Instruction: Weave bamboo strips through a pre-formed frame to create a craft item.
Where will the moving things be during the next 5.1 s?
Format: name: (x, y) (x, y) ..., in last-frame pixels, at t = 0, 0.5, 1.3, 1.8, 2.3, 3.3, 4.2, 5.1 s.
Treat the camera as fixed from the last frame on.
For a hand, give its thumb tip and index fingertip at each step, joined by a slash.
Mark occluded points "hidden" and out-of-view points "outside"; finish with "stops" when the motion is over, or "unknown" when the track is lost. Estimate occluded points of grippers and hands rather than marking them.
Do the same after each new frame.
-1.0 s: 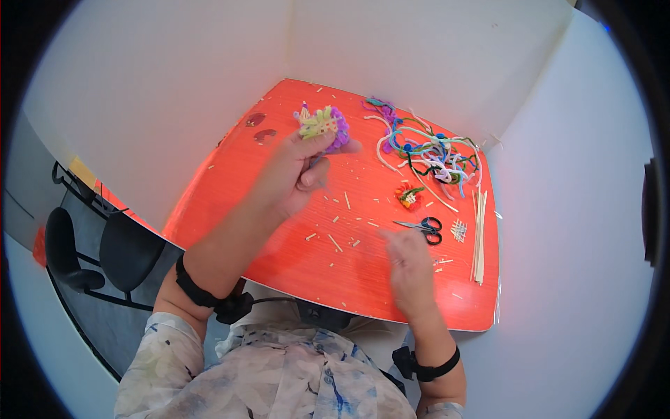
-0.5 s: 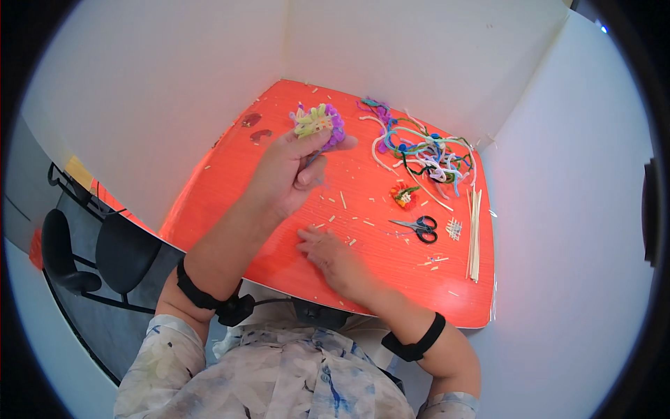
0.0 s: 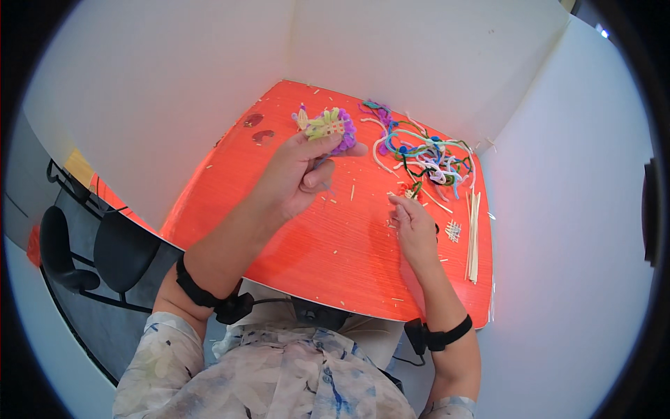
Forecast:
green and purple woven bamboo craft piece: (331, 129) (341, 167) (340, 205) (320, 192) (333, 195) (342, 181) (328, 155) (345, 183)
left hand: (333, 132)/(340, 133) (343, 169)/(349, 171) (343, 210)/(345, 208) (324, 196)/(326, 192) (333, 196)/(341, 197) (346, 181)/(343, 179) (333, 155)/(334, 155) (345, 183)/(351, 186)
right hand: (398, 207)/(392, 200) (420, 245)/(409, 243) (463, 224)/(451, 231) (514, 243)/(506, 239) (447, 227)/(439, 222) (376, 261)/(375, 263) (371, 285)/(374, 285) (476, 239)/(477, 236)

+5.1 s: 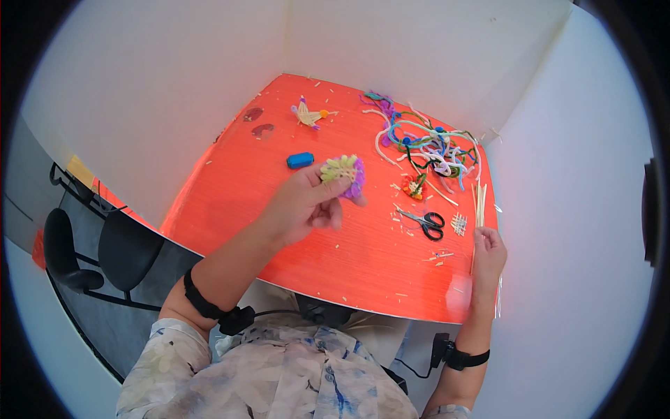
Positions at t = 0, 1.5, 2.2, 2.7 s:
green and purple woven bamboo craft piece: (343, 175) (338, 207) (349, 214) (344, 212)
left hand: (342, 175)/(349, 178) (339, 208)/(347, 204) (355, 212)/(358, 211) (349, 211)/(354, 210)
right hand: (481, 231)/(482, 228) (427, 244)/(438, 228) (380, 247)/(379, 246) (377, 270)/(380, 261)

